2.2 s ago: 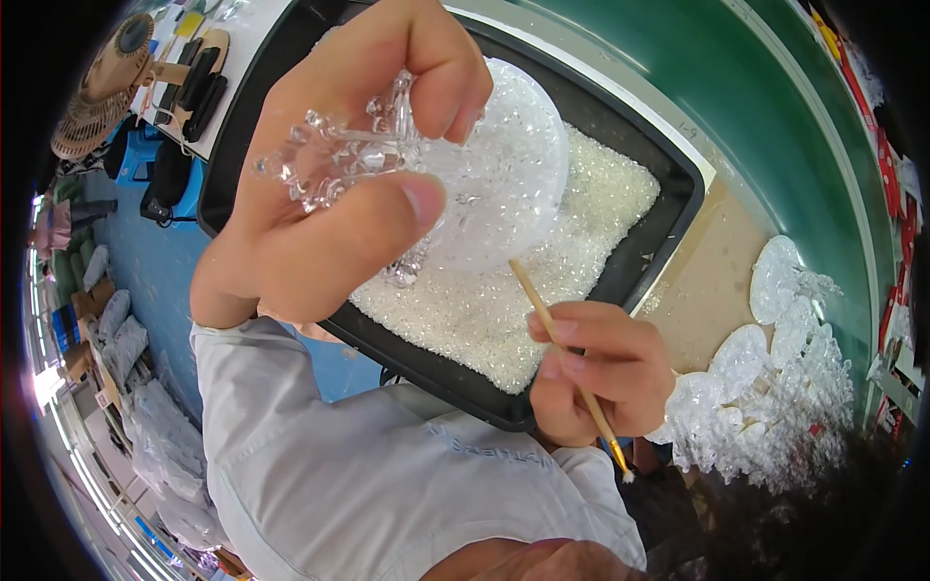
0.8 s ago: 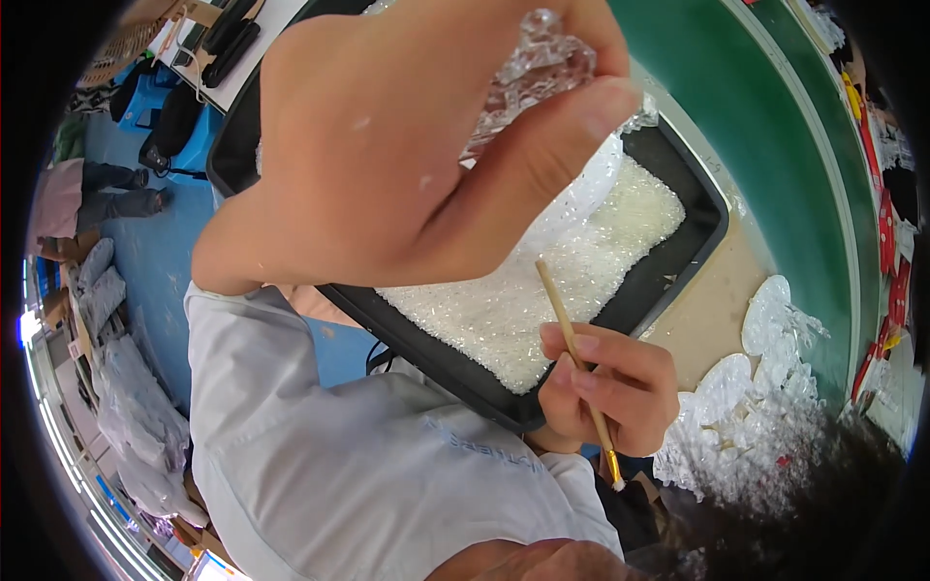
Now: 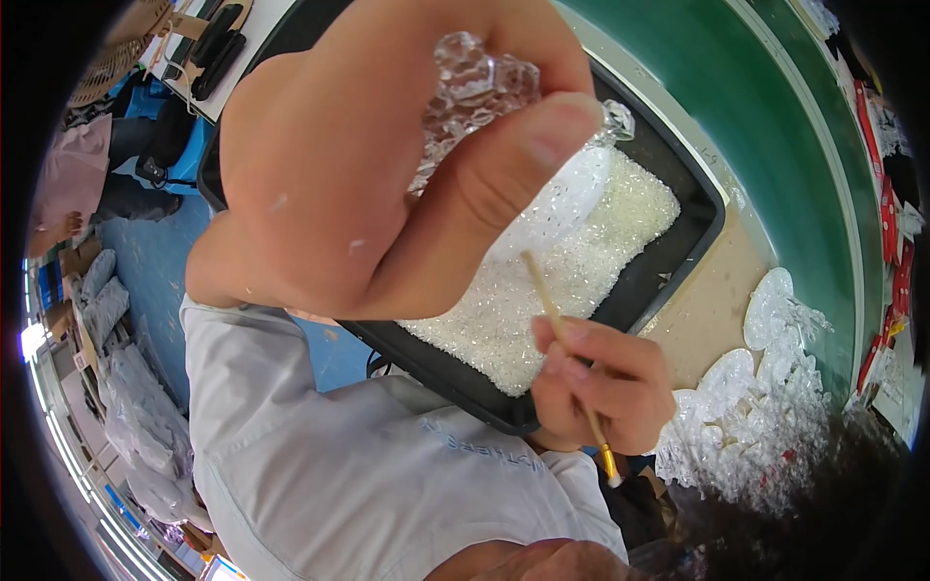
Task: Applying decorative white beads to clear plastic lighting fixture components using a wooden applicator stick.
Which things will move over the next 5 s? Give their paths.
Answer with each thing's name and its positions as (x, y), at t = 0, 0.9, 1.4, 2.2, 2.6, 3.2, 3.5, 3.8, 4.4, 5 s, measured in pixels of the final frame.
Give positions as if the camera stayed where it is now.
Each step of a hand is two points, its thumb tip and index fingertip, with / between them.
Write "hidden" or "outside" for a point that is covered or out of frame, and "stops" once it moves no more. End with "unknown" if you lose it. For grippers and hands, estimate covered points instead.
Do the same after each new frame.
clear plastic ornament with round white base: (523, 123) (532, 168) (549, 153) (543, 169) (540, 175) (536, 205) (542, 208) (544, 228) (560, 221) (487, 203)
thin wooden brush: (571, 369) (566, 363) (567, 360) (569, 366) (573, 366) (571, 389) (600, 365) (592, 384) (573, 375) (570, 395)
left hand: (562, 128)/(542, 88) (516, 144)/(478, 87) (541, 146)/(496, 75) (500, 139)/(495, 114) (496, 171)/(485, 122) (488, 200)/(462, 142) (460, 263)/(394, 148) (468, 327)/(407, 212) (495, 116)/(455, 74) (401, 57)/(383, 97)
right hand: (548, 337)/(573, 365) (544, 326)/(571, 355) (547, 326)/(568, 351) (554, 335)/(576, 368) (552, 335)/(580, 365) (546, 354)/(565, 373) (583, 326)/(602, 345) (562, 320)/(582, 333) (536, 316)/(550, 316) (539, 388)/(570, 389)

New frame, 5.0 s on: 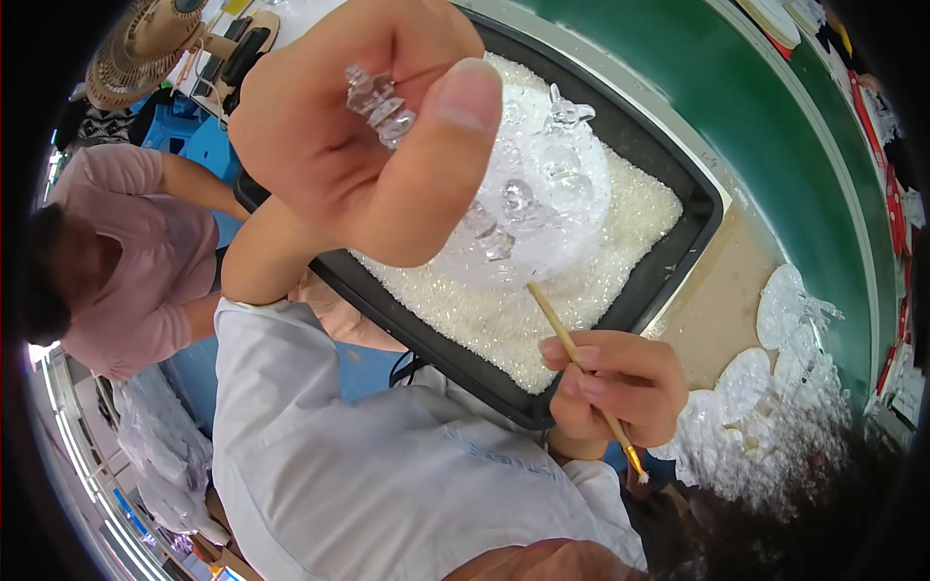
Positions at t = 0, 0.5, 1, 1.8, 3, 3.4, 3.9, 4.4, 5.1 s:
clear plastic ornament with round white base: (506, 189) (520, 190) (532, 190) (530, 175) (516, 178) (513, 178) (514, 215) (496, 155) (505, 144)
thin wooden brush: (587, 382) (570, 375) (577, 372) (585, 364) (588, 367) (587, 368) (581, 385) (576, 358) (582, 356)
left hand: (440, 80)/(424, 111) (494, 93)/(441, 124) (472, 102)/(460, 130) (465, 99)/(442, 131) (436, 115)/(415, 143) (435, 120)/(414, 146) (448, 135)/(430, 172) (566, 99)/(496, 130) (562, 104)/(504, 131)
right hand: (558, 375)/(588, 377) (549, 348)/(569, 370) (560, 342)/(572, 366) (564, 340)/(575, 358) (576, 339)/(584, 363) (571, 339)/(587, 360) (567, 359)/(584, 382) (561, 329)/(574, 348) (566, 326)/(586, 349)

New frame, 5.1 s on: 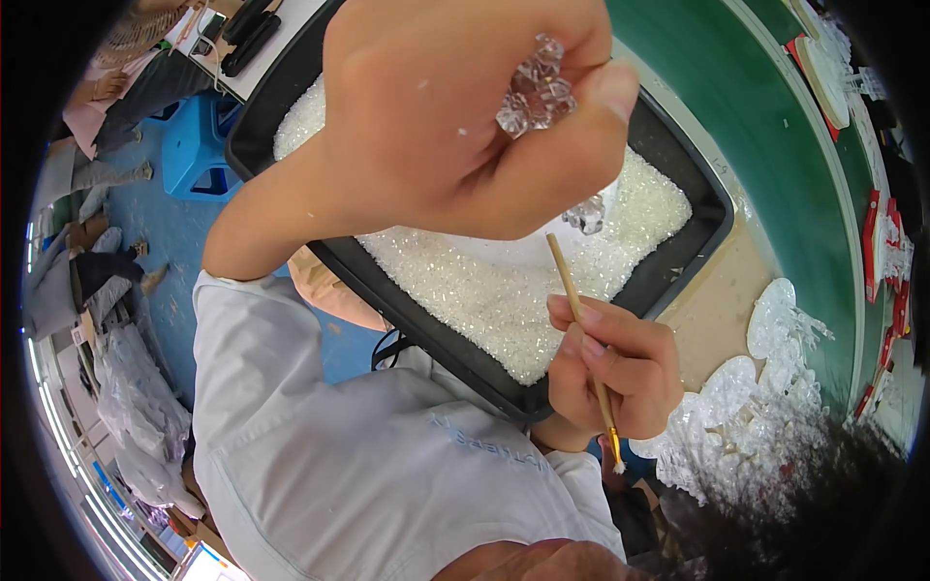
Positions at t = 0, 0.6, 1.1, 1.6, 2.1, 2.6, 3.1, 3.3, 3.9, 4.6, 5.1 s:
clear plastic ornament with round white base: (545, 113) (544, 110) (556, 126) (556, 129) (615, 106) (644, 131) (623, 125) (605, 102) (564, 176) (552, 163) (552, 166)
thin wooden brush: (586, 352) (587, 349) (584, 349) (579, 350) (578, 341) (577, 349) (585, 354) (597, 350) (617, 374) (599, 367) (583, 375)
left hand: (612, 81)/(548, 99) (608, 86)/(555, 99) (622, 93)/(563, 101) (619, 97)/(564, 104) (628, 91)/(578, 93) (613, 82)/(560, 86) (633, 88)/(580, 91) (648, 84)/(597, 77) (547, 135)/(476, 125) (533, 134)/(426, 122) (522, 142)/(432, 124)
right hand: (571, 318)/(590, 345) (571, 317)/(589, 338) (565, 314)/(580, 338) (562, 312)/(578, 338) (556, 316)/(580, 330) (556, 311)/(575, 330) (565, 323)/(586, 340) (576, 332)/(605, 348) (584, 366)/(624, 368) (565, 357)/(597, 357) (560, 357)/(584, 361)

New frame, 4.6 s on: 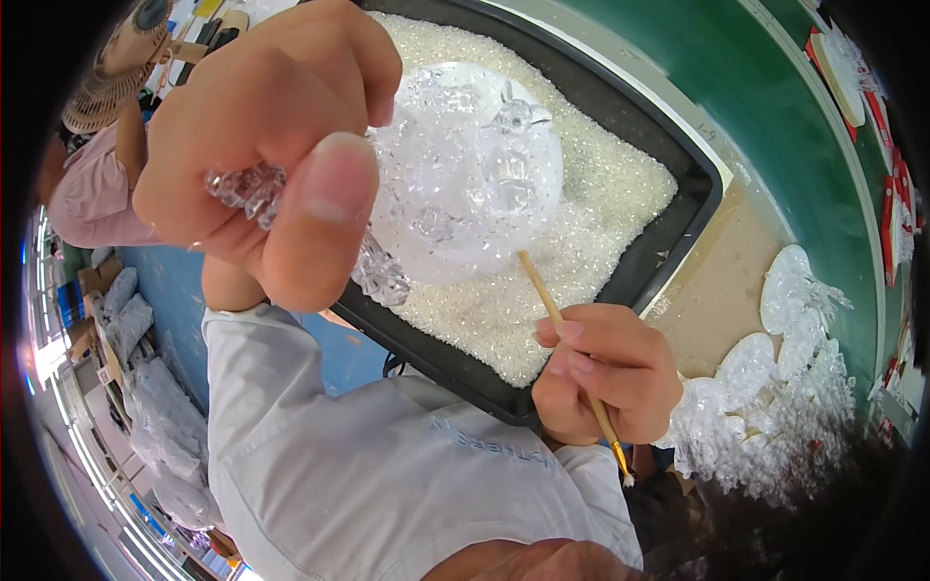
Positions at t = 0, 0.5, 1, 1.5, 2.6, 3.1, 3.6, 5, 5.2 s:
clear plastic ornament with round white base: (436, 182) (441, 183) (430, 184) (423, 188) (449, 194) (456, 187) (447, 194) stops
thin wooden brush: (577, 367) (562, 376) (584, 360) (569, 381) (551, 368) (556, 373) (557, 377) (569, 368) (571, 367)
left hand: (377, 170)/(323, 168) (379, 178)/(329, 169) (360, 199)/(316, 184) (367, 262)/(319, 203) (390, 264)/(346, 210) (395, 374)/(330, 304) (397, 383)/(335, 328) (391, 387)/(336, 308) (370, 371)/(325, 293)
right hand: (539, 360)/(575, 357) (538, 359)/(561, 362) (553, 345)/(578, 350) (541, 365)/(568, 369) (527, 337)/(549, 356) (530, 348)/(563, 370) (533, 359)/(560, 377) (548, 352)/(577, 368) (549, 355)/(579, 370)

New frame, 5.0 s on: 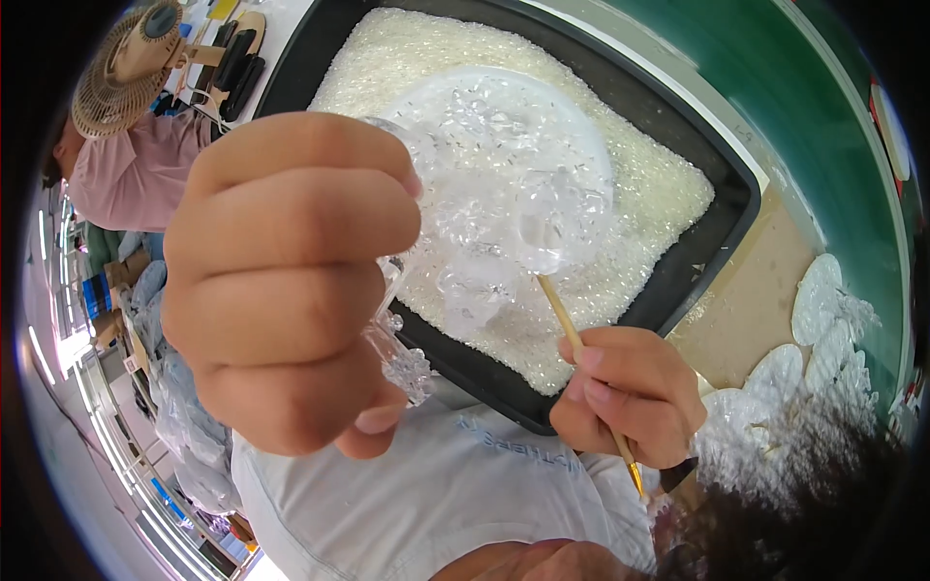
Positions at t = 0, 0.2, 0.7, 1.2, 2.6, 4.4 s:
clear plastic ornament with round white base: (465, 211) (468, 215) (471, 204) (461, 205) (457, 229) (506, 170)
thin wooden brush: (593, 385) (596, 384) (601, 407) (600, 397) (601, 405) (619, 387)
left hand: (405, 414)/(347, 337) (383, 401)/(335, 323) (316, 356)/(283, 267) (323, 328)/(292, 252) (328, 324)/(304, 247) (381, 26)/outside
right hand: (573, 366)/(601, 388) (574, 369)/(603, 390) (573, 394)/(605, 406) (574, 374)/(601, 388) (581, 374)/(601, 392) (622, 337)/(645, 355)

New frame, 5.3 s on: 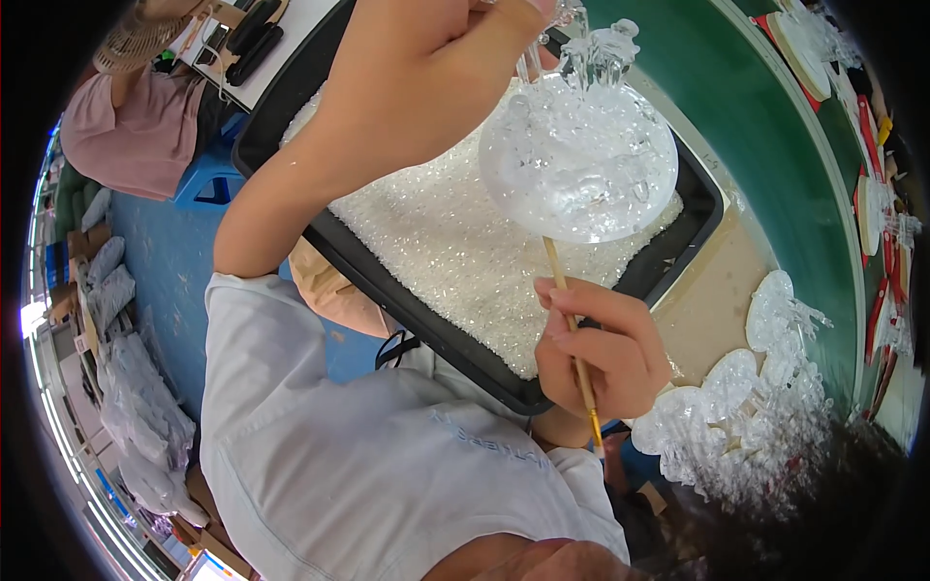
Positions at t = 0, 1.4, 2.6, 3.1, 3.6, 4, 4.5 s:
thin wooden brush: (575, 352) (563, 351) (557, 348) (551, 348) (551, 350) (557, 350) (566, 346)
left hand: (547, 5)/outside outside outside outside (534, 1)/outside outside outside
right hand: (554, 303)/(566, 329) (543, 327)/(554, 341) (544, 321)/(550, 335) (530, 327)/(542, 334) (537, 322)/(546, 332) (545, 328)/(554, 336) (549, 319)/(556, 333)

